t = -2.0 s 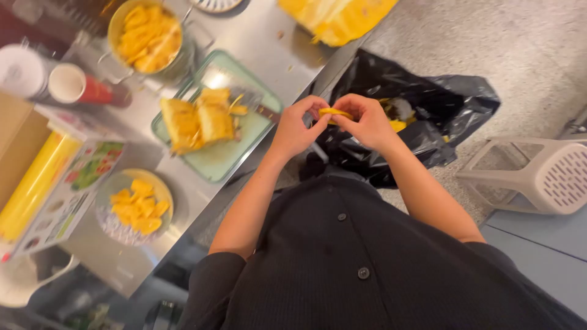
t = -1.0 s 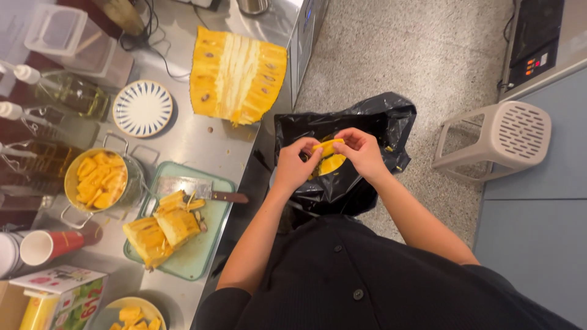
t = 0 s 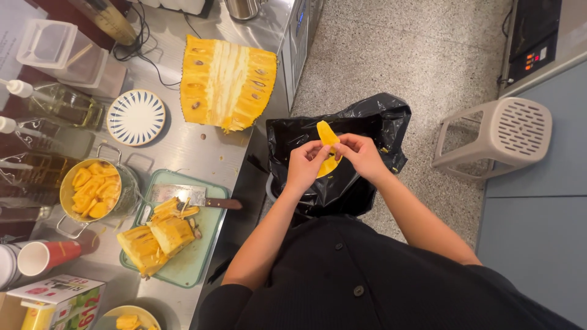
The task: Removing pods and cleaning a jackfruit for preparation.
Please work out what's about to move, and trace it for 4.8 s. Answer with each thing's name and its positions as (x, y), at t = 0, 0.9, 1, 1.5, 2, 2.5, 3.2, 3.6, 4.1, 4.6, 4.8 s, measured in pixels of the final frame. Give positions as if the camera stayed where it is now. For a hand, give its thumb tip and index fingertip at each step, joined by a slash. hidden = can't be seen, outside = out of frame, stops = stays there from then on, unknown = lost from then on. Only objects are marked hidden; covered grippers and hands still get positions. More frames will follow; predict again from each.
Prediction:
yellow jackfruit pod: (327, 135) (332, 136) (329, 133) (239, 186) (211, 252) (154, 296) hidden hidden hidden hidden hidden
wedge-shaped jackfruit chunk: (141, 249) (141, 249) (141, 249) (141, 249) (141, 249) (152, 245) (159, 242) (169, 234) (147, 238) (148, 214) (156, 215)
blocky jackfruit chunk: (172, 233) (172, 233) (172, 233) (172, 233) (172, 233) (172, 233) (172, 233) (161, 246) (164, 234) (165, 209) (174, 213)
left hand: (327, 148)/(329, 145) (330, 150)/(330, 146) (325, 146)/(326, 142) (248, 194)/(250, 181) (216, 260)/(215, 262) (159, 296)/(153, 297) (174, 202)/(157, 207) (184, 202)/(182, 210) (191, 201)/(167, 221) (186, 194)/(174, 203) (187, 197)/(174, 209)
right hand: (337, 147)/(332, 145) (338, 147)/(332, 146) (336, 144)/(331, 143) (301, 172)/(287, 149) (235, 210)/(226, 208) (211, 254)/(205, 252) (207, 217)/(191, 207) (216, 209)/(193, 204) (214, 211)/(194, 206) (206, 210)/(192, 197) (207, 214)/(196, 201)

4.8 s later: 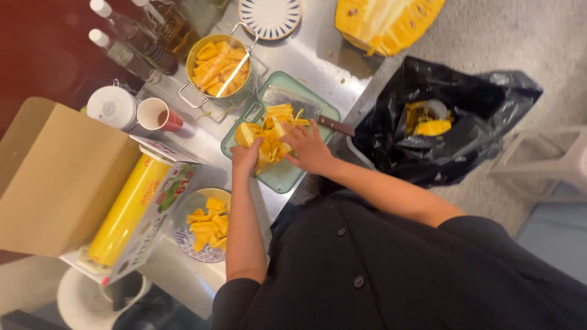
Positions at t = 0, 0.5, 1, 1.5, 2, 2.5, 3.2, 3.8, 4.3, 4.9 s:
yellow jackfruit pod: hidden hidden hidden hidden hidden hidden (277, 130) (274, 125) (261, 136) (301, 166)
wedge-shaped jackfruit chunk: (248, 136) (248, 138) (251, 139) (251, 151) (229, 166) (224, 165) (217, 184) stops
blocky jackfruit chunk: (279, 134) (277, 132) (278, 131) (279, 131) (260, 147) (260, 147) (257, 139) (237, 172) stops
left hand: (261, 140)/(240, 149) (261, 149)/(239, 139) (266, 150)/(236, 136) (254, 152)/(248, 147) (241, 156)/(227, 160) (239, 164)/(209, 157) (272, 137)/(262, 130) (275, 133)/(261, 119) (265, 141)/(261, 128) (301, 170)/(284, 138)
right hand: (286, 157)/(281, 141) (284, 149)/(281, 135) (283, 149)/(277, 134) (293, 140)/(286, 123) (295, 140)/(284, 121) (286, 149)/(280, 134) (281, 134)/(282, 129) (284, 120)/(281, 124) (262, 143)/(266, 135) (303, 176)/(312, 174)

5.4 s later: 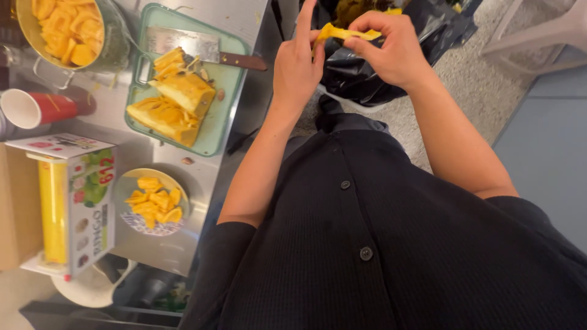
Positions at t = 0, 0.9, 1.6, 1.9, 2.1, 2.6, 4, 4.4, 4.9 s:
yellow jackfruit pod: (341, 33) (379, 10) (387, 6) (385, 15) (387, 15) (405, 7) outside outside outside
left hand: (322, 42)/outside (380, 27)/outside (371, 11)/outside (372, 16)/(368, 0) (370, 14)/(367, 4) (379, 16)/(381, 9) outside outside outside
right hand: (349, 41)/(355, 35) (388, 24)/(381, 30) (391, 19)/(385, 14) (388, 24)/(382, 26) (391, 24)/(386, 24) (412, 9)/(403, 7) outside outside outside

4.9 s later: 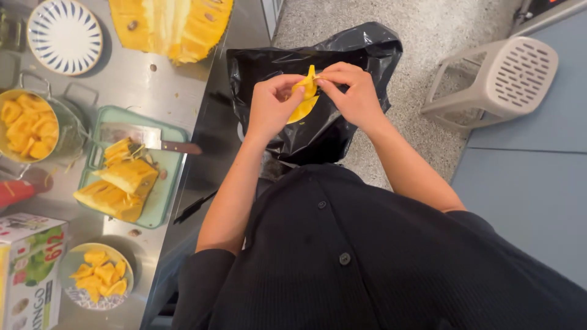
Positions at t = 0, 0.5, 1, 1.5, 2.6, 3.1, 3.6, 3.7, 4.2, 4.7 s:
yellow jackfruit pod: (306, 85) (295, 93) (282, 83) (293, 85) (306, 77) (306, 78) (303, 81) (301, 82) (286, 83) (288, 75)
left hand: (304, 91)/(307, 82) (289, 96)/(291, 91) (272, 92)/(272, 87) (284, 95)/(284, 83) (286, 80)/(283, 69) (291, 81)/(282, 64) (287, 87)/(275, 65) (286, 88)/(272, 65) (272, 92)/(257, 67) (269, 80)/(251, 61)
right hand: (320, 83)/(319, 78) (330, 82)/(328, 81) (322, 75)/(322, 77) (300, 98)/(296, 82) (299, 83)/(301, 79) (298, 89)/(301, 74) (322, 66)/(322, 65) (323, 69)/(320, 68) (326, 58)/(325, 64) (308, 76)/(303, 73)

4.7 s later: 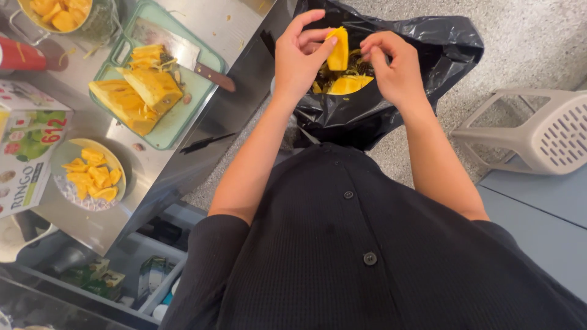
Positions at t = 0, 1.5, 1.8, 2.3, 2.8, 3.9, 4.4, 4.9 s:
yellow jackfruit pod: (338, 49) (168, 126) (140, 128) (92, 132) stops
wedge-shaped jackfruit chunk: (122, 105) (122, 105) (122, 105) (122, 105) (118, 89) (110, 84) (113, 86) (119, 81)
blocky jackfruit chunk: (153, 88) (153, 88) (153, 88) (153, 88) (149, 69) (152, 62) (156, 65) (167, 56)
left hand: (335, 37)/(323, 11) (100, 216)/(116, 197) (87, 220)/(101, 206) (107, 172)/(100, 161) (154, 98)/(105, 96) (144, 94)/(82, 71) (146, 95)/(93, 71) (144, 95)/(89, 69)
right hand: (372, 48)/(368, 44) (137, 178)/(135, 175) (105, 198)/(96, 183) (132, 140)/(129, 136) (157, 90)/(148, 44) (161, 81)/(152, 36) (167, 82)/(160, 44) (179, 74)/(169, 34)

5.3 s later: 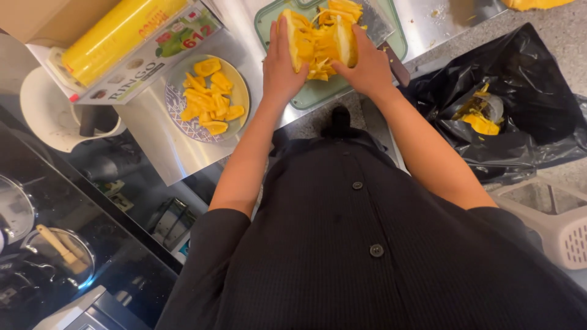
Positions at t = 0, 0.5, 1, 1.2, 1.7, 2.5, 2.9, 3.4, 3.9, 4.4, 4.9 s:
wedge-shaped jackfruit chunk: (298, 39) (304, 48) (302, 60) (298, 61) (300, 66) (296, 64) (296, 63) (306, 60) (306, 60) (291, 65) (293, 74)
cleaver with wooden handle: (379, 32) (381, 35) (396, 39) (405, 49) (337, 68) (315, 65) (316, 63) (331, 66) (330, 57) (328, 61) (319, 56)
left hand: (307, 64)/(280, 15) (319, 71)/(287, 17) (312, 89)/(300, 45) (311, 90)/(294, 46) (311, 92)/(295, 50) (312, 91)/(293, 50) (315, 88)/(294, 48) (323, 84)/(300, 48) (312, 80)/(298, 43) (301, 92)/(292, 55) (304, 97)/(285, 63)
right hand: (333, 63)/(356, 20) (385, 65)/(397, 30) (395, 63)/(408, 31) (395, 67)/(413, 45) (338, 106)/(347, 84) (327, 101)/(334, 90) (334, 104)/(340, 95) (356, 98)/(363, 85) (350, 86)/(355, 75) (356, 85)/(360, 75) (345, 83)/(350, 73)

